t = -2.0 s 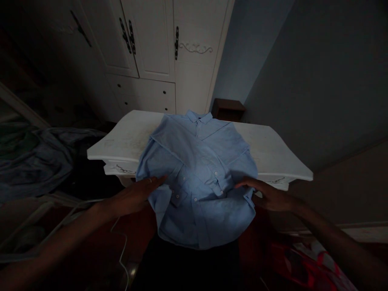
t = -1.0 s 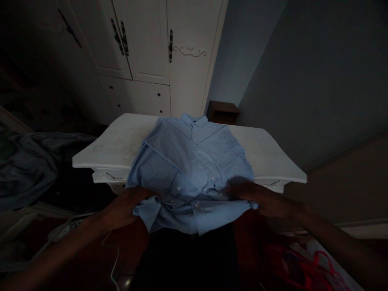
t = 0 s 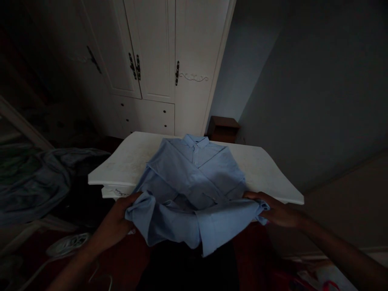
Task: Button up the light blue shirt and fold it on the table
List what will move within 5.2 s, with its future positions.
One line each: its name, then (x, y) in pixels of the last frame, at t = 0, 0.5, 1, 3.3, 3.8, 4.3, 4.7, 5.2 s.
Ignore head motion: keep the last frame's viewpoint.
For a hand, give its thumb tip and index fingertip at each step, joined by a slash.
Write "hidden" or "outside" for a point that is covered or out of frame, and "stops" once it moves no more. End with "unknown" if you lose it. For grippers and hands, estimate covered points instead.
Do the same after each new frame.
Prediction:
light blue shirt: (195, 192) (196, 173) (195, 156) (194, 162) (194, 165) (194, 162) (195, 163) (192, 157)
right hand: (249, 212)/(241, 205) (245, 183)/(240, 181) (226, 147)/(224, 148) (230, 142)/(233, 144) (211, 141)/(210, 140) (211, 138)/(213, 137) (214, 136)/(215, 138) (206, 148)/(204, 140)

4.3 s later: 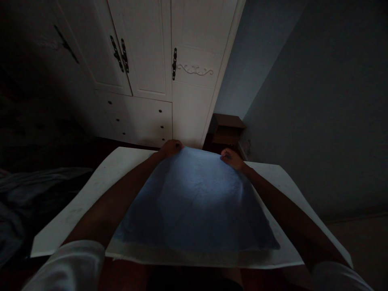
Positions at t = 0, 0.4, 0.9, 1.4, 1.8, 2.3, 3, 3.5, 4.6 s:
left hand: (183, 147)/(182, 150) (184, 147)/(183, 143) (181, 153)/(180, 147) (128, 186)/(129, 181) (116, 248)/(114, 231) (111, 235)/(113, 232) (188, 193)/(187, 179) (163, 184)/(162, 171) (187, 166)/(179, 155)
right hand: (219, 158)/(222, 156) (222, 153)/(223, 155) (214, 179)/(212, 165) (256, 203)/(257, 189) (267, 242)/(271, 227) unknown

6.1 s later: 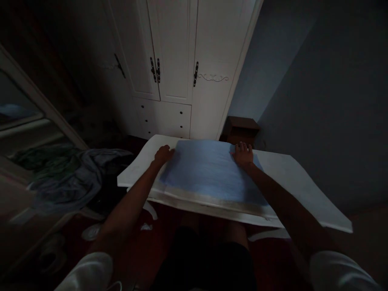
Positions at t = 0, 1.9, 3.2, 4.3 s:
light blue shirt: (209, 171) (224, 172) (236, 165) (244, 173)
right hand: (231, 152)/(236, 145) (172, 154)/(180, 145) (234, 139)/(238, 138) (255, 152)/(257, 149)

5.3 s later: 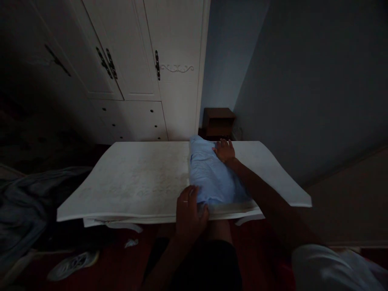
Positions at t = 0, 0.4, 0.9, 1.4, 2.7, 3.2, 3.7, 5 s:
left hand: (206, 205)/(202, 188) (207, 197)/(203, 179) (197, 200)/(211, 196) (205, 180)/(207, 169) (219, 190)/(215, 175) (219, 185)/(213, 165) (223, 189)/(215, 164) (215, 187)/(209, 176)
right hand: (214, 148)/(217, 142) (211, 167)/(215, 157) (218, 169)/(218, 161) (209, 148)/(211, 144) (210, 145)/(214, 138) (225, 151)/(230, 152) (225, 145)/(226, 143) (242, 183)/(245, 183)

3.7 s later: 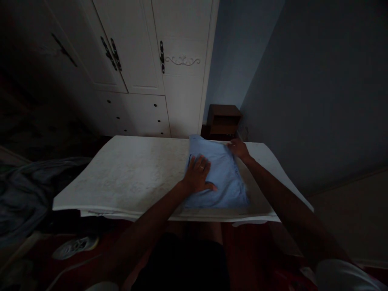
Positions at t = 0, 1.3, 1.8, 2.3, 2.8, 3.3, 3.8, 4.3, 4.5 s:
left hand: (218, 192)/(212, 165) (209, 189)/(204, 177) (207, 189)/(203, 177) stops
right hand: (226, 145)/(226, 143) (238, 187)/(242, 187) (240, 198)/(244, 201) (255, 201)/(254, 199) (243, 197)/(241, 195) (253, 195)/(254, 199) (245, 196)/(244, 195) (246, 196)/(243, 197) (249, 197)/(245, 198)

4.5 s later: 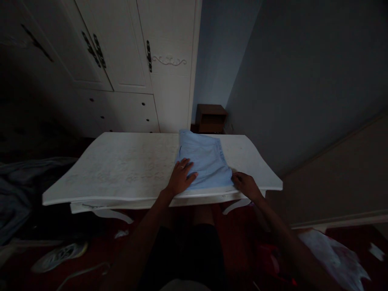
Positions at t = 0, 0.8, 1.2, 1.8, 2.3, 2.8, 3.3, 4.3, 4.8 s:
left hand: (196, 175)/(194, 164) (196, 174)/(194, 164) (197, 177)/(194, 165) (199, 179)/(194, 165) (201, 182)/(193, 164) (199, 179)/(194, 164) (200, 181)/(194, 164) (177, 157)/(172, 154) (181, 149)/(176, 149)
right hand: (233, 177)/(230, 179) (234, 176)/(230, 179) (227, 163)/(225, 159) (186, 143)/(190, 136) (183, 140)/(187, 133) (214, 149)/(219, 147) (220, 152)/(221, 153) (225, 158)/(224, 156) unknown

